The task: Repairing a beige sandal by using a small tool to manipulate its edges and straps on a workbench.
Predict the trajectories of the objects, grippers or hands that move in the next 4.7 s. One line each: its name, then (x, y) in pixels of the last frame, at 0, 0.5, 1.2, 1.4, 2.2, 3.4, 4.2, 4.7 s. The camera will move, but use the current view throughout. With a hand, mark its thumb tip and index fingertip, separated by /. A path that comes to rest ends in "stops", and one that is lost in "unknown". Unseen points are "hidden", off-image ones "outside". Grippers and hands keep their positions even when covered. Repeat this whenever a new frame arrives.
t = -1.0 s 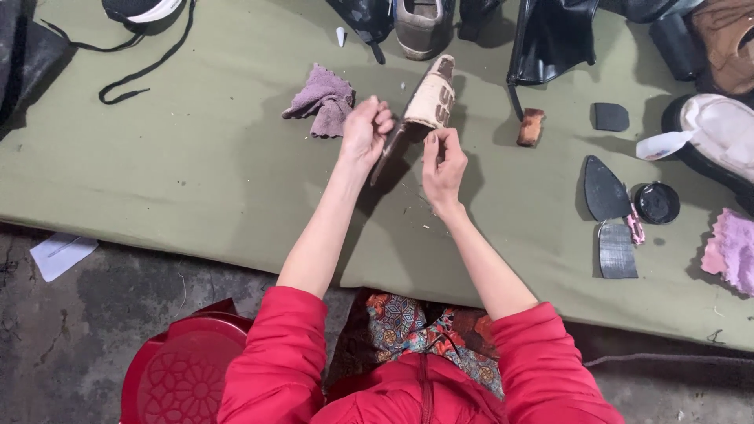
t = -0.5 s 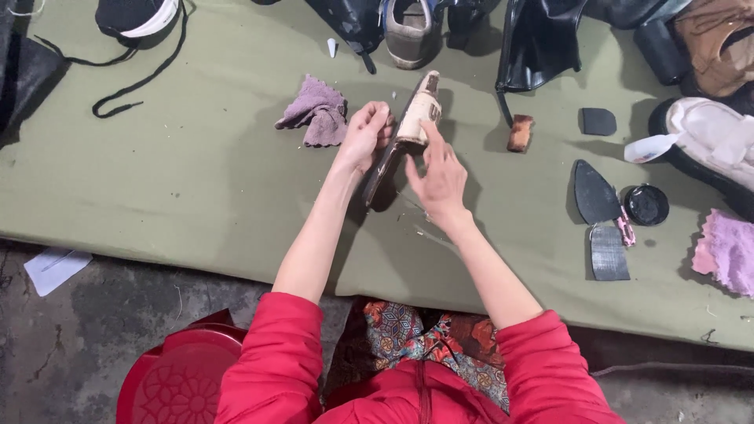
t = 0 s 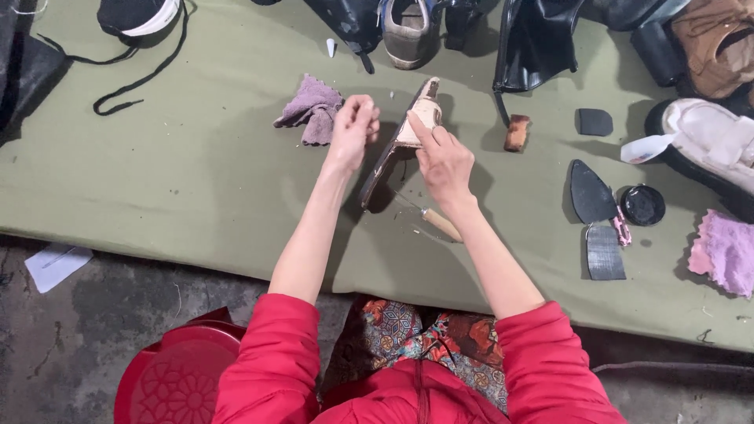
beige slide sandal with dark sole: (402, 139) (406, 140) (404, 140) (407, 141) (397, 132) (398, 132) (425, 136) (425, 133)
left hand: (368, 102)/(372, 106) (380, 126)/(383, 110) (385, 135)/(376, 151) (385, 145)/(381, 153) (370, 133)/(373, 135) (369, 128)/(372, 129) (413, 150)/(413, 152) (398, 143)/(398, 145)
right hand: (428, 144)/(408, 116) (431, 149)/(417, 117) (407, 156)/(407, 152) (416, 156)/(413, 153) (392, 151)/(398, 146) (392, 146)/(387, 147) (418, 164)/(420, 168) (412, 161)/(421, 166)

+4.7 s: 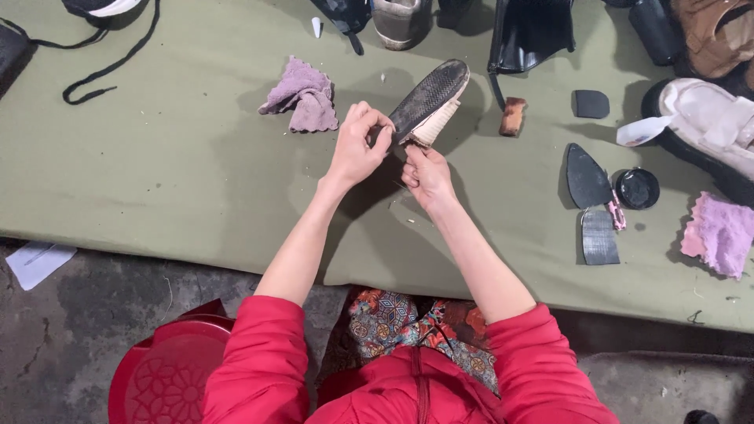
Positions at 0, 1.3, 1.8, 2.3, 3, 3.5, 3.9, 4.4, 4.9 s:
beige slide sandal with dark sole: (417, 118) (390, 103) (388, 103) (388, 101) (402, 108) (398, 106) (392, 100) (390, 115) (396, 123)
left hand: (390, 129)/(390, 130) (376, 125)/(374, 100) (375, 123)/(376, 103) (377, 127)/(368, 100) (389, 145)/(372, 124) (385, 137)/(363, 111) (369, 116)/(364, 109) (359, 120)/(358, 116) (357, 108)/(350, 89)
right hand: (404, 147)/(413, 152) (403, 142)/(395, 130) (409, 139)/(398, 130) (419, 153)/(413, 133) (420, 155)/(429, 174) (421, 157)/(417, 164) (410, 139)/(392, 137) (395, 153)/(381, 151) (389, 171)/(387, 149)

